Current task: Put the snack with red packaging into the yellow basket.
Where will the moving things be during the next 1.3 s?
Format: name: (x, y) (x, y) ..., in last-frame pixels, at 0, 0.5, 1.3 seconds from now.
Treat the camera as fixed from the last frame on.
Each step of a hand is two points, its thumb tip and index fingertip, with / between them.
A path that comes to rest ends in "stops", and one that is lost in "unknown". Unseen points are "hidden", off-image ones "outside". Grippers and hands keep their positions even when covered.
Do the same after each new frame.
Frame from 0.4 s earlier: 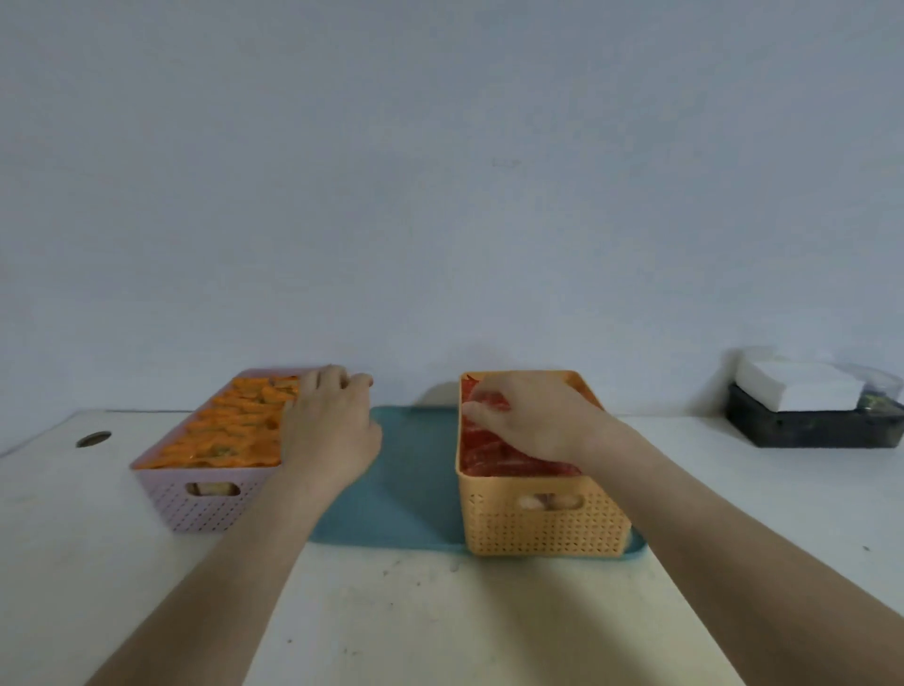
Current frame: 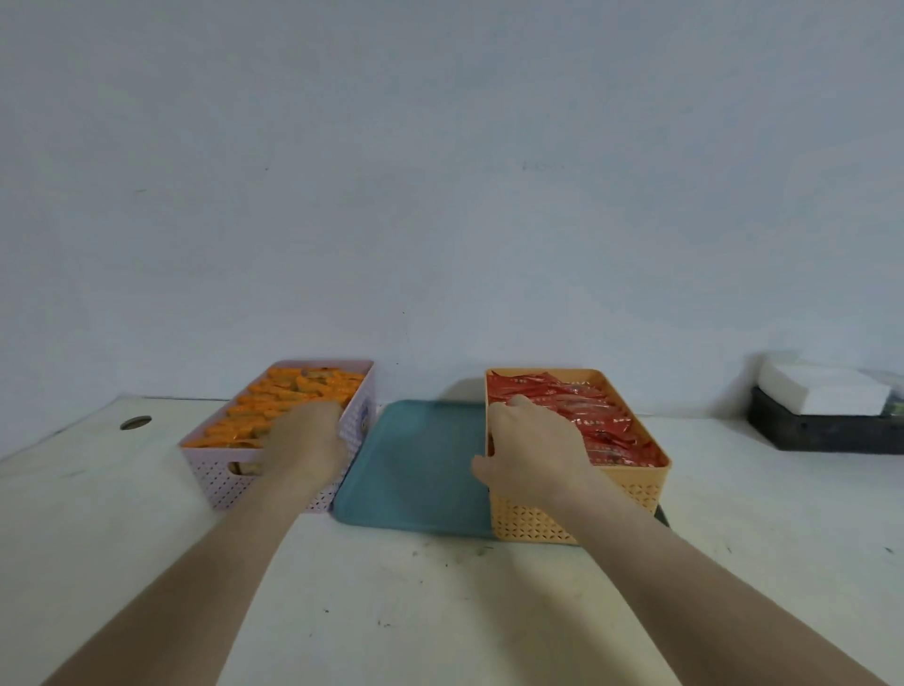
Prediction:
purple basket of orange snack packets: (282, 431) (375, 422) (425, 433)
left hand: (332, 431)/(340, 433) (425, 415)/(431, 406) (497, 453)/(507, 434)
right hand: (477, 446)/(497, 438) (493, 443)/(511, 429) (554, 480)/(626, 437)

